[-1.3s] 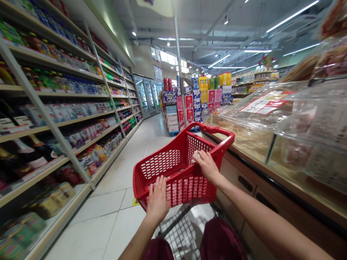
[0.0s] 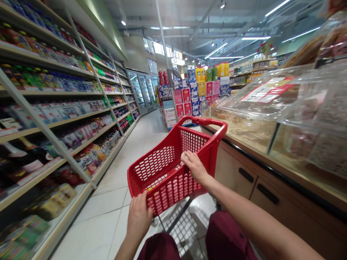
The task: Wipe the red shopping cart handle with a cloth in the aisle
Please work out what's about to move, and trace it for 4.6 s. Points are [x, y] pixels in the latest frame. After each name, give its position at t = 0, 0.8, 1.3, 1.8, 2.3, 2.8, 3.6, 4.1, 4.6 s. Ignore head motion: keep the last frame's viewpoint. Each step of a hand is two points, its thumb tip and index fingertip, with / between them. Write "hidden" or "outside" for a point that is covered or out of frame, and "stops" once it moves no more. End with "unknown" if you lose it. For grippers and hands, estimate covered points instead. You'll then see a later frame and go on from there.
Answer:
red shopping cart: [175, 168] [176, 162] [180, 162] [181, 160] [177, 157] [177, 158] stops
crumpled white cloth: [184, 157] [182, 181] [187, 179] [188, 176] [183, 181] [188, 185] [195, 188] [202, 171] [204, 167]
left hand: [146, 206]/[149, 192] [160, 204]/[162, 185] [174, 203]/[175, 183] [171, 201]/[175, 181] [177, 203]/[177, 181] [179, 205]/[179, 181] [174, 205]/[173, 181] stops
right hand: [188, 162]/[181, 158] [182, 187]/[178, 184] [188, 189]/[182, 182] [191, 184]/[185, 177] [189, 189]/[182, 182] [194, 195]/[186, 188] [201, 196]/[193, 190] [211, 184]/[202, 176] [209, 178]/[204, 168]

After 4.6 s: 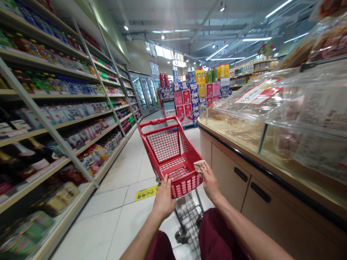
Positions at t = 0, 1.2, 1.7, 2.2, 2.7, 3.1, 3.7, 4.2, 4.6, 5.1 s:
red shopping cart: [171, 157] [172, 156] [171, 157] [172, 157] [173, 158] [176, 158] [177, 159] [178, 158] stops
crumpled white cloth: [200, 166] [181, 173] [190, 174] [184, 173] [186, 172] [184, 174] [203, 173] [205, 170] [195, 169] [205, 164]
right hand: [204, 176]/[199, 167] [182, 174]/[178, 176] [191, 175]/[185, 177] [187, 176]/[181, 173] [189, 176]/[183, 171] [188, 180]/[180, 174] [203, 174]/[196, 167] [206, 174]/[199, 166] [199, 177]/[192, 170] [202, 173]/[196, 169]

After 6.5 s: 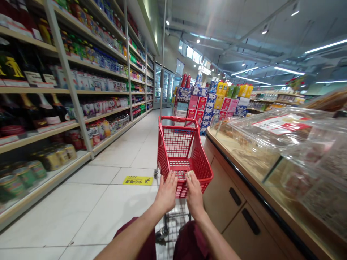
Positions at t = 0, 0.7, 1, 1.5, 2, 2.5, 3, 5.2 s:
red shopping cart: [182, 155] [182, 156] [181, 154] [179, 151] [178, 151] [180, 151] [180, 151] [190, 156]
crumpled white cloth: [190, 175] [204, 175] [203, 173] [195, 171] [184, 172] [204, 168] [195, 169] [197, 167]
left hand: [174, 195]/[177, 177] [180, 194]/[180, 177] [179, 191]/[180, 175] [175, 189]/[176, 174] [168, 189]/[174, 174] [163, 189]/[172, 174] [165, 189]/[173, 173] unknown
right hand: [193, 186]/[188, 175] [201, 186]/[196, 175] [201, 184]/[197, 173] [195, 182]/[189, 173] [191, 182]/[185, 172] [198, 178]/[193, 169] [196, 179]/[192, 170] [198, 182]/[197, 172]

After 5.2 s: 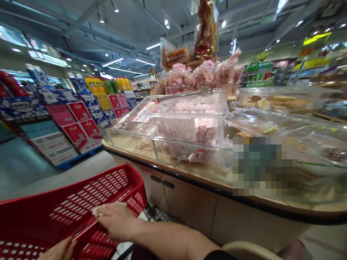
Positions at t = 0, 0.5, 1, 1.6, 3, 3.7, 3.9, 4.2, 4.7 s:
red shopping cart: [76, 213] outside outside [30, 255] [37, 252] [29, 259] [30, 256] [36, 254] outside
crumpled white cloth: [99, 211] [121, 193] [116, 196] outside outside [117, 200] [79, 228] [135, 184] [114, 200]
right hand: [111, 221]/[102, 214] [124, 203]/[113, 197] [117, 213]/[101, 208] [77, 238]/[70, 235] outside [118, 207]/[106, 203] [97, 226]/[80, 227] [137, 192]/[130, 187] [122, 208]/[108, 205]

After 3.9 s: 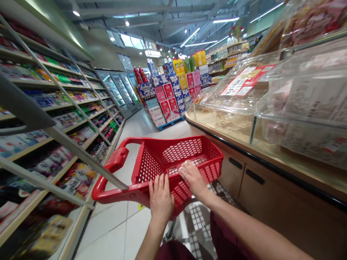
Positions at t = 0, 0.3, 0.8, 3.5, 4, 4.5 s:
red shopping cart: [168, 170] [170, 170] [166, 171] [179, 170] stops
crumpled white cloth: [183, 168] [218, 156] [202, 161] hidden hidden [191, 181]
left hand: [167, 192]/[166, 175] [172, 191]/[168, 174] [175, 190]/[171, 174] unknown
right hand: [193, 173]/[184, 167] [219, 163]/[212, 156] [208, 170]/[198, 162] unknown

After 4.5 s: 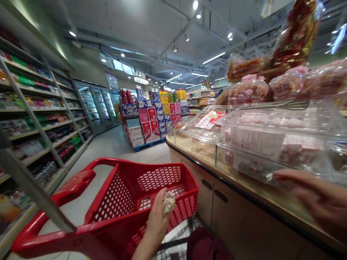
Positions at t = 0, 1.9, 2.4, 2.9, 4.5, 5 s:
red shopping cart: [130, 202] [130, 202] [130, 202] hidden [153, 194] [155, 195]
crumpled white cloth: [169, 202] [182, 184] [155, 199] [168, 187] hidden [129, 258]
right hand: [284, 192]/[273, 181] [188, 189]/[181, 185] [165, 205]/[152, 198] [172, 193]/[164, 184] unknown

